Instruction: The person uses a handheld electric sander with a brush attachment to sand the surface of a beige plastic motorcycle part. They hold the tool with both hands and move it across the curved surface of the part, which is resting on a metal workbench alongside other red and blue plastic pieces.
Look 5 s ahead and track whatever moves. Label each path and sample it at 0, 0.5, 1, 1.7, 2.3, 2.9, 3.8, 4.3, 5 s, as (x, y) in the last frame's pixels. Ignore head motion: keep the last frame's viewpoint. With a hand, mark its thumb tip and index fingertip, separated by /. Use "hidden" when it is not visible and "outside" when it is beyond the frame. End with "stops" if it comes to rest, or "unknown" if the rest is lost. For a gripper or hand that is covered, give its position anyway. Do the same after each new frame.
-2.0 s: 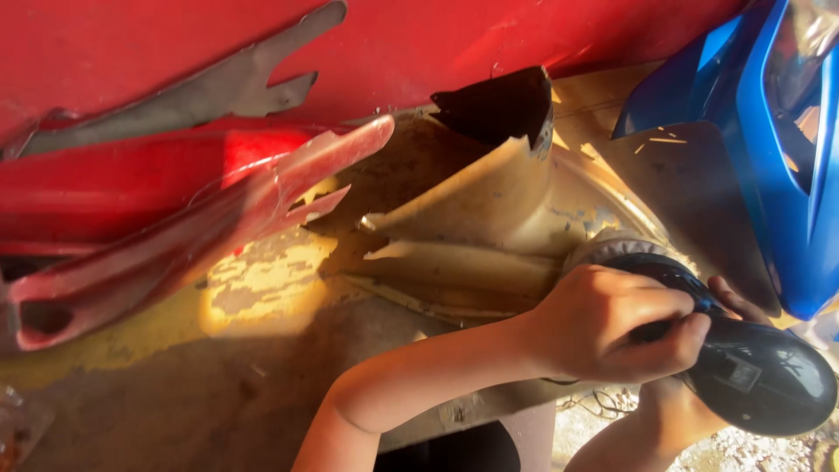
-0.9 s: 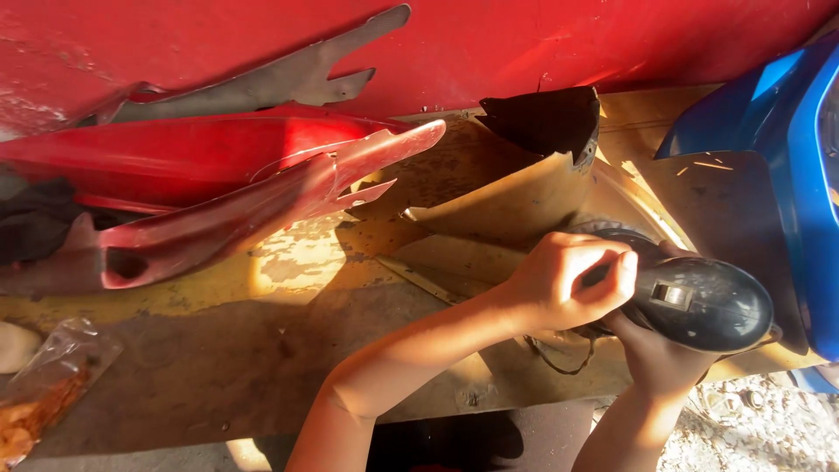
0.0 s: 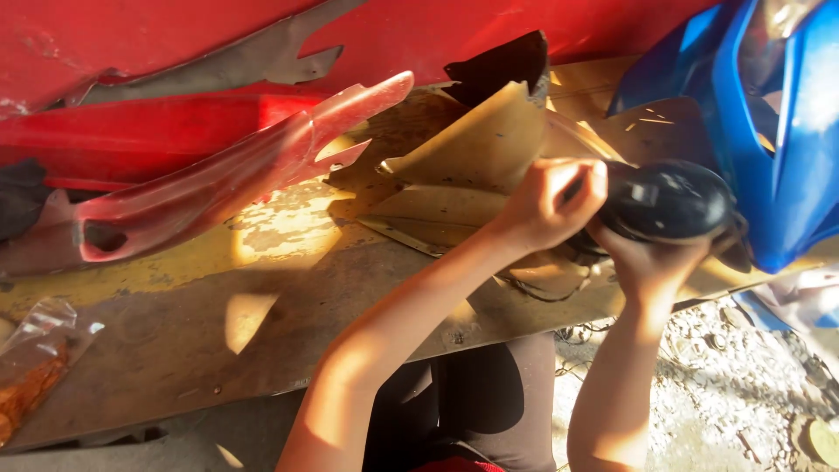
black electric sander with fluffy pad: (652, 207) (704, 262) (729, 287) (719, 324) (622, 332) (610, 337) (601, 318) (542, 307) (503, 285)
left hand: (600, 172)/(591, 189) (673, 228)/(668, 229) (717, 242)/(690, 253) (707, 295)/(683, 297) (576, 334)/(569, 334) (565, 351)/(556, 348) (563, 320)/(558, 322) (500, 308)/(491, 317) (462, 288)/(464, 291)
right hand: (591, 215)/(644, 181) (638, 257)/(702, 225) (661, 270)/(735, 252) (655, 296)/(728, 297) (602, 318)/(663, 353) (612, 342)/(651, 358) (621, 317)/(653, 324) (559, 304)/(594, 313) (506, 291)/(553, 281)

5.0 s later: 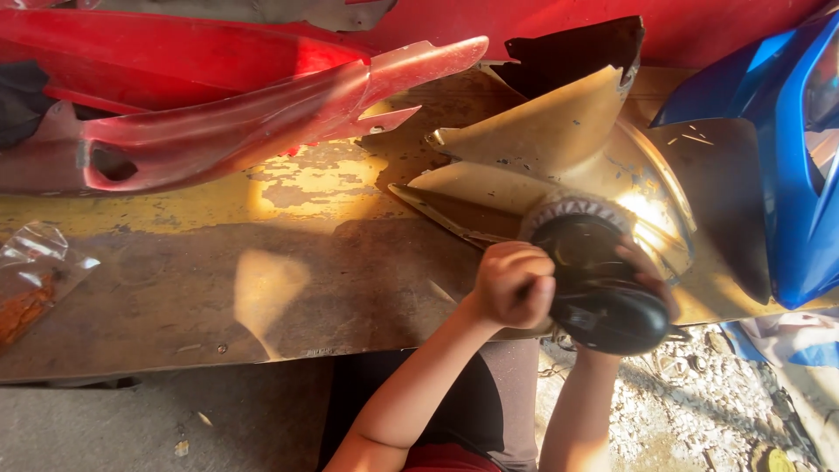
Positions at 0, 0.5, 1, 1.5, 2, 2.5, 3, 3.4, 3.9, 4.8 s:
black electric sander with fluffy pad: (593, 278) (723, 228) (726, 198) (730, 195) (742, 196) (784, 219) (804, 234) (763, 199) (729, 171) (829, 239)
left hand: (552, 274)/(546, 277) (691, 176)/(684, 181) (686, 131)/(664, 153) (700, 133)/(691, 149) (713, 136)/(689, 157) (771, 164)/(735, 181) (785, 184)/(745, 199) (726, 131)/(687, 163) (683, 106)/(656, 140) (809, 200)/(781, 206)
right hand: (588, 285)/(650, 283) (643, 216)/(737, 201) (649, 198)/(739, 173) (657, 195)/(754, 176) (670, 199)/(783, 180) (701, 210)/(820, 196) (716, 226)/(827, 206) (691, 206)/(809, 183) (667, 187)/(781, 158) (743, 234)/(815, 214)

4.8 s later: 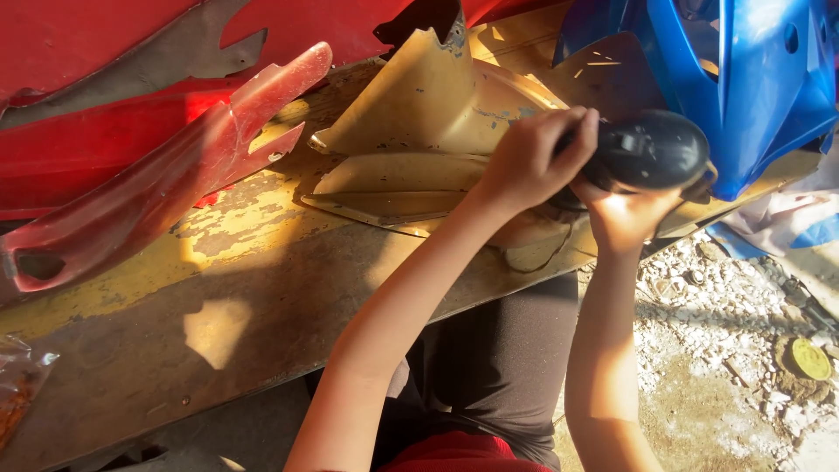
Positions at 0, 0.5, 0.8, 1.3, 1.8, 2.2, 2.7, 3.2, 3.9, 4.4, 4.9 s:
black electric sander with fluffy pad: (638, 155) (680, 193) (669, 211) (671, 230) (577, 251) (537, 251) (513, 251) (487, 239) (442, 250) (593, 280) (646, 295)
beige plastic motorcycle fender: (446, 131) (446, 131) (446, 131) (446, 131) (446, 131) (446, 131) (446, 131) (446, 131) (446, 131) (465, 141) (474, 157)
left hand: (595, 128)/(588, 138) (656, 163)/(653, 167) (649, 173)/(644, 181) (661, 206)/(652, 208) (546, 266)/(540, 268) (503, 275)/(498, 276) (474, 273)/(468, 274) (439, 261)/(434, 264) (390, 267)/(394, 269) (448, 12)/(411, 1) outside/(425, 20)
right hand: (578, 171)/(631, 133) (617, 192)/(675, 164) (610, 203)/(676, 178) (631, 217)/(681, 198) (584, 254)/(631, 262) (563, 254)/(591, 263) (539, 250)/(570, 261) (505, 240)/(540, 244) (454, 251)/(478, 247) (561, 269)/(666, 282) (631, 275)/(713, 287)

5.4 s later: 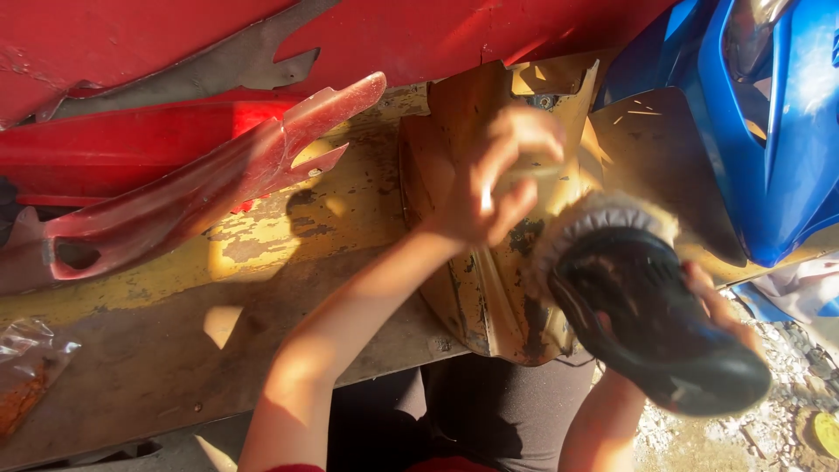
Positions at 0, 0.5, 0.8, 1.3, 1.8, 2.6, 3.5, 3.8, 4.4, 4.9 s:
black electric sander with fluffy pad: (642, 308) (542, 171) (498, 165) (427, 147) (403, 125) (423, 193) (339, 209) (327, 217) (346, 258) (394, 275)
left hand: (537, 175)/(551, 142) (467, 171)/(465, 178) (408, 168)/(434, 167) (351, 161)/(383, 158) (328, 144)/(358, 147) (339, 201)/(370, 199) (285, 237)/(308, 226) (277, 249)/(306, 243) (291, 283)/(316, 298) (321, 289)/(346, 283)
right hand: (619, 305)/(709, 288) (513, 185)/(589, 133) (464, 194)/(501, 128) (418, 196)/(433, 111) (391, 176)/(405, 96) (392, 236)/(413, 158) (335, 254)/(320, 186) (327, 257)/(305, 198) (354, 298)/(332, 230) (393, 308)/(379, 233)

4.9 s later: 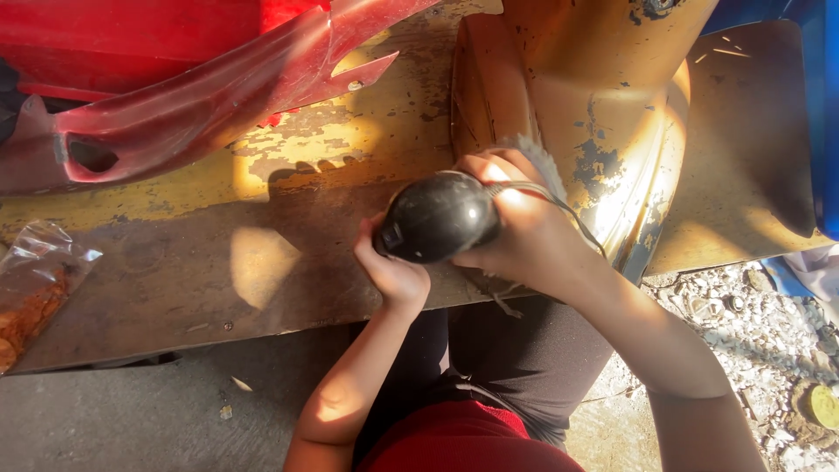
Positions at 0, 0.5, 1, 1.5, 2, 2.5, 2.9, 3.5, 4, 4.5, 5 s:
black electric sander with fluffy pad: (452, 214) (573, 194) (614, 216) (630, 262) (611, 298) (611, 313) (633, 324) (672, 339) (711, 305) (739, 297) (736, 290)
left hand: (361, 220)/(390, 217) (468, 189)/(483, 210) (519, 188)/(523, 207) (546, 233)/(534, 251) (533, 274)/(528, 287) (533, 300)/(527, 310) (566, 323)/(551, 324) (653, 358)/(626, 350) (731, 344)/(684, 332) (760, 315)/(714, 305) (729, 287)/(697, 281)
right hand: (456, 250)/(457, 161) (537, 229)/(607, 141) (588, 224)/(683, 179) (639, 247)/(668, 246) (636, 293)/(653, 290) (633, 313)/(652, 312) (646, 330)/(687, 324) (708, 363)/(746, 341) (748, 336)/(785, 319) (731, 324)/(805, 304) (701, 299)/(827, 288)

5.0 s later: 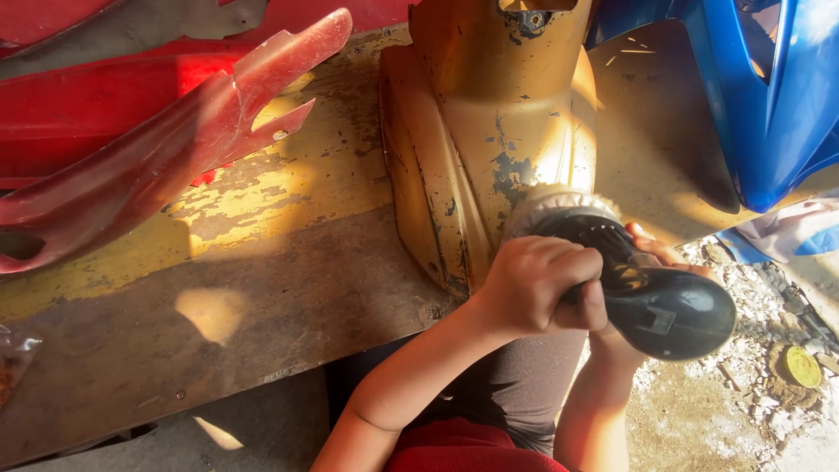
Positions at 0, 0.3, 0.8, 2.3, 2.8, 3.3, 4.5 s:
black electric sander with fluffy pad: (623, 282) (635, 281) (605, 261) (469, 185) (427, 195) (429, 242) (545, 283)
left hand: (606, 283)/(584, 280) (613, 276)/(597, 277) (534, 236)/(528, 256) (365, 184)/(403, 184) (327, 205)/(378, 208) (322, 252)/(379, 255) (487, 282)/(477, 287)
right hand: (599, 294)/(707, 266) (612, 284)/(721, 266) (549, 286)/(665, 240) (428, 230)/(501, 149) (400, 223)/(443, 151) (406, 255)/(446, 202) (605, 276)/(598, 268)

